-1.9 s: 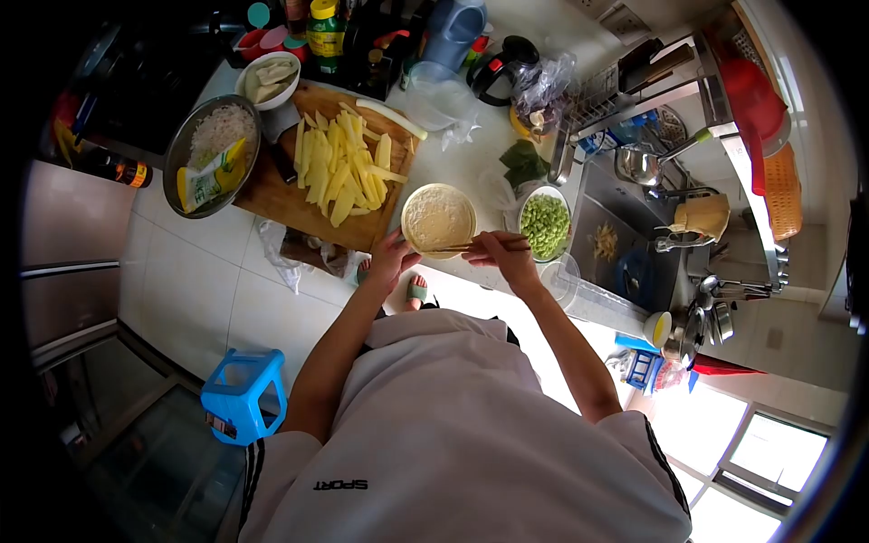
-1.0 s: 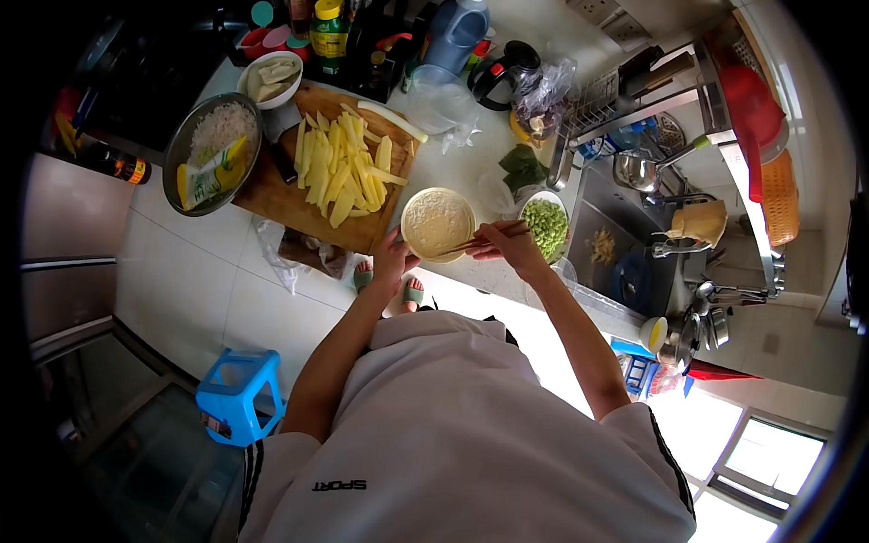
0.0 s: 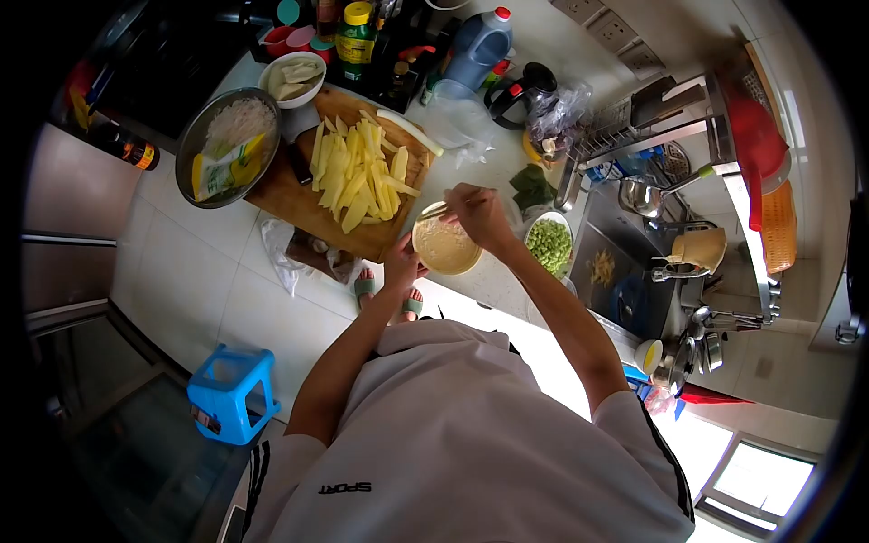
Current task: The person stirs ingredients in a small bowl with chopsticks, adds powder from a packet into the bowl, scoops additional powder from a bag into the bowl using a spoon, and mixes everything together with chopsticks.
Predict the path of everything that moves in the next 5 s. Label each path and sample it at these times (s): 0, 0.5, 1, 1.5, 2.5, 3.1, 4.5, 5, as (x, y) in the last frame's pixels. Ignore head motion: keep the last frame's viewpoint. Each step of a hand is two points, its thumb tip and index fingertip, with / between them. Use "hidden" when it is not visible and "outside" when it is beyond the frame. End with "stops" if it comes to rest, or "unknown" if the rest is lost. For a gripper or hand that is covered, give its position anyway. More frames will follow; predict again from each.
wooden chopsticks: (451, 208) (452, 219) (452, 211) (442, 225) (490, 226) (490, 211) (485, 248) (465, 253)
right hand: (449, 194)/(450, 205) (456, 204)/(455, 218) (454, 194)/(450, 209) (431, 213)/(433, 228) (498, 218)/(492, 221) (486, 198)/(491, 203) (493, 243)/(486, 240) (466, 258)/(464, 253)

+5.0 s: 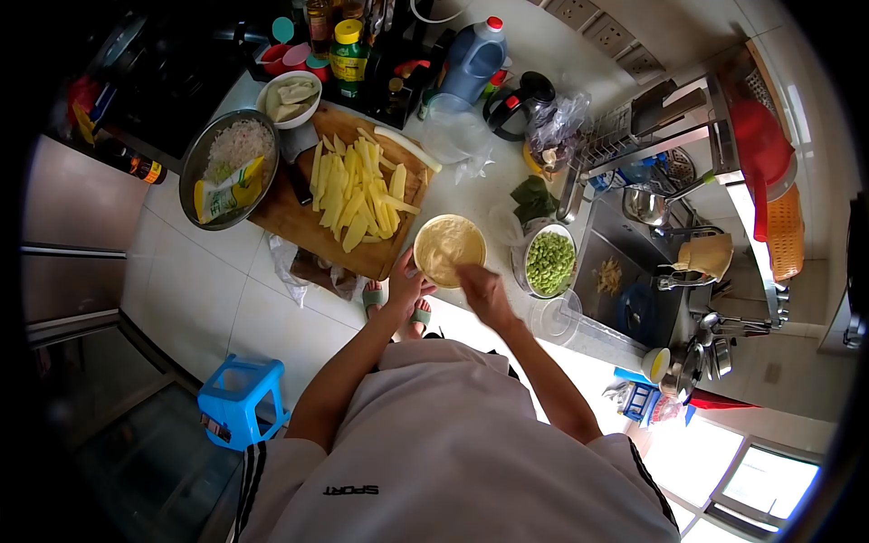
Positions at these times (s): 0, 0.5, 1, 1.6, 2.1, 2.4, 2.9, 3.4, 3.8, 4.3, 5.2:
wooden chopsticks: (462, 273) (471, 257) (479, 269) (479, 275) (492, 274) (487, 268) (480, 259) (488, 243) (483, 255) (485, 239) (493, 280)
dark green cloth: (534, 200) (534, 200) (541, 196) (549, 192) (504, 186) (492, 192) (501, 186) (483, 164) (481, 175) (473, 179) (476, 186)
left hand: (428, 269)/(414, 245) (426, 271)/(414, 247) (413, 268)/(403, 246) (540, 205)/(547, 196) (497, 197)/(503, 190) (486, 195)/(488, 173) (497, 187)/(492, 184) (487, 179)/(482, 175) (487, 172)/(482, 175) (481, 171)/(473, 177) (433, 224)/(431, 208)
right hand: (463, 278)/(461, 272) (474, 265)/(469, 259) (478, 274)/(477, 273) (479, 295)/(477, 277) (495, 294)/(493, 272) (487, 291)/(485, 277) (489, 271)/(487, 266) (492, 250)/(489, 246) (486, 252)/(481, 253) (488, 237)/(485, 237) (498, 271)/(489, 272)

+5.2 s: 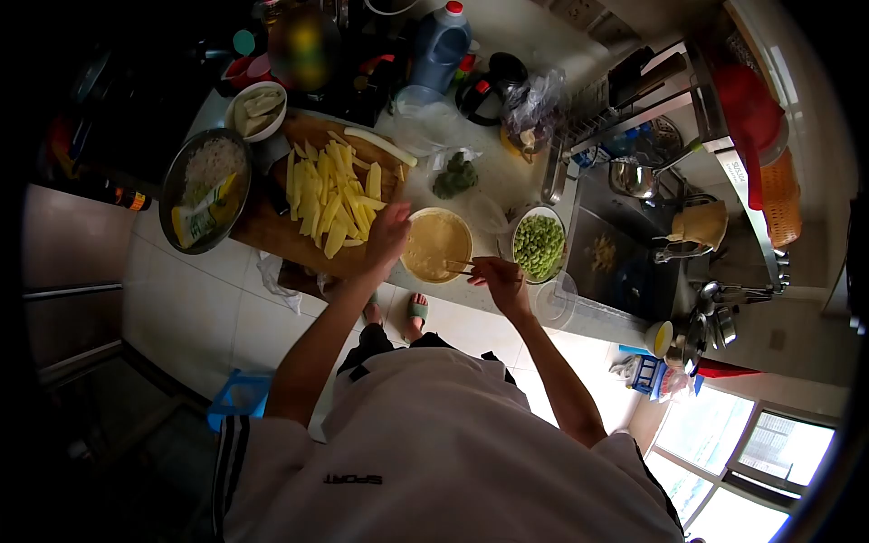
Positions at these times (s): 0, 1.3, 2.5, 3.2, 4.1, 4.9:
wooden chopsticks: (478, 271) (459, 244) (434, 265) (434, 269) (450, 258) (429, 254)
left hand: (411, 221)/(407, 204) (415, 299)/(411, 274) (422, 286)/(412, 264) (419, 282)/(415, 263) (427, 266)/(416, 251) (427, 267)/(419, 250)
right hand: (482, 263)/(474, 264) (475, 242)/(467, 243) (436, 277)/(432, 275) (439, 282)/(434, 275) (448, 268)/(445, 264) (432, 258)/(432, 256)

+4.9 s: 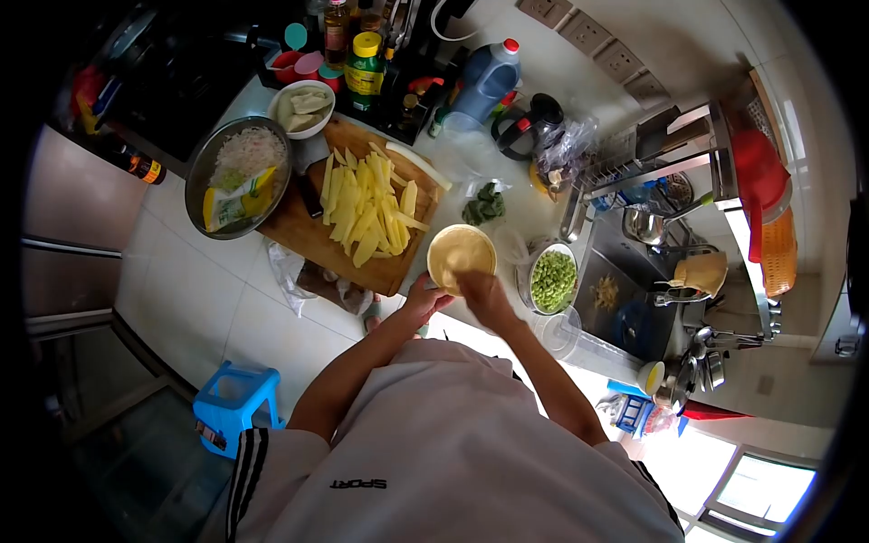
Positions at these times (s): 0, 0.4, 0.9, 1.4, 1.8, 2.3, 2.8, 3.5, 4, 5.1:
wooden chopsticks: (462, 276) (484, 271) (484, 276) (490, 271) (476, 257) (480, 256) (520, 279) (507, 270) (486, 282) (483, 226)
right hand: (465, 280)/(465, 278) (479, 272)/(478, 274) (477, 272)/(475, 271) (483, 268)/(482, 270) (475, 256)/(473, 254) (482, 261)/(481, 261) (531, 277)/(524, 272) (538, 270)/(525, 272) (496, 275)/(485, 277) (486, 214)/(481, 217)

